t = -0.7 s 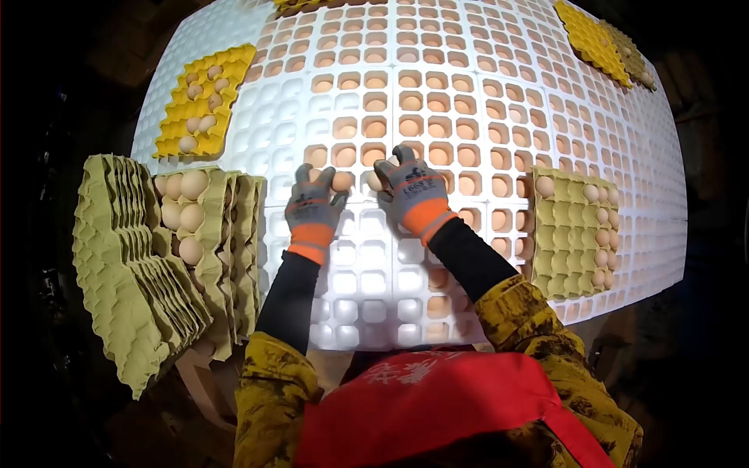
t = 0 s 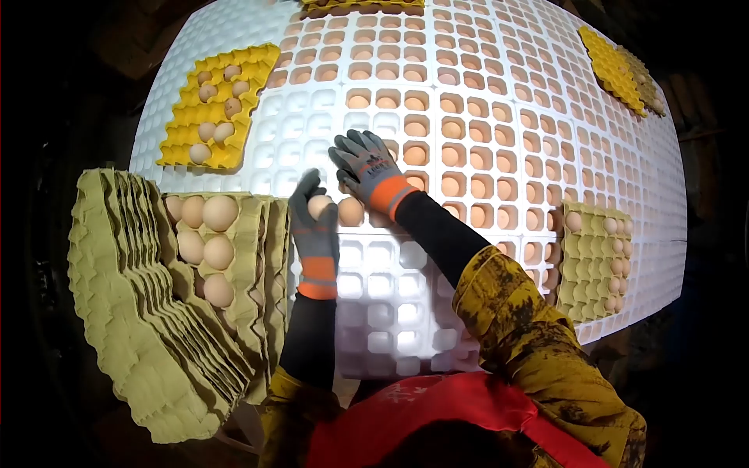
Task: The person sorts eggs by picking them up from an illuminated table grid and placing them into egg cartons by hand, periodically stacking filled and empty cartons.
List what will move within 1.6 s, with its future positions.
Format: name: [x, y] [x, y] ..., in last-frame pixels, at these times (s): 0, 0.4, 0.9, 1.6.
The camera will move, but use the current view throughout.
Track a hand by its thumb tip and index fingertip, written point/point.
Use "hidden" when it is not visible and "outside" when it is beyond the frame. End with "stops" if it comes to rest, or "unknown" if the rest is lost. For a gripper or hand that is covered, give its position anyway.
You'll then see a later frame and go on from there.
brown egg: [386, 167] [357, 152] [357, 152] hidden
pale egg: [320, 207] [348, 180] hidden hidden
pale egg: [619, 303] [619, 303] [619, 303] [642, 308]
left hand: [330, 205]/[316, 176] [361, 172]/[354, 154] [469, 170]/[465, 153] [630, 299]/[627, 291]
right hand: [340, 171]/[333, 149] [456, 232]/[450, 207] [599, 310]/[604, 292] [642, 309]/[643, 302]

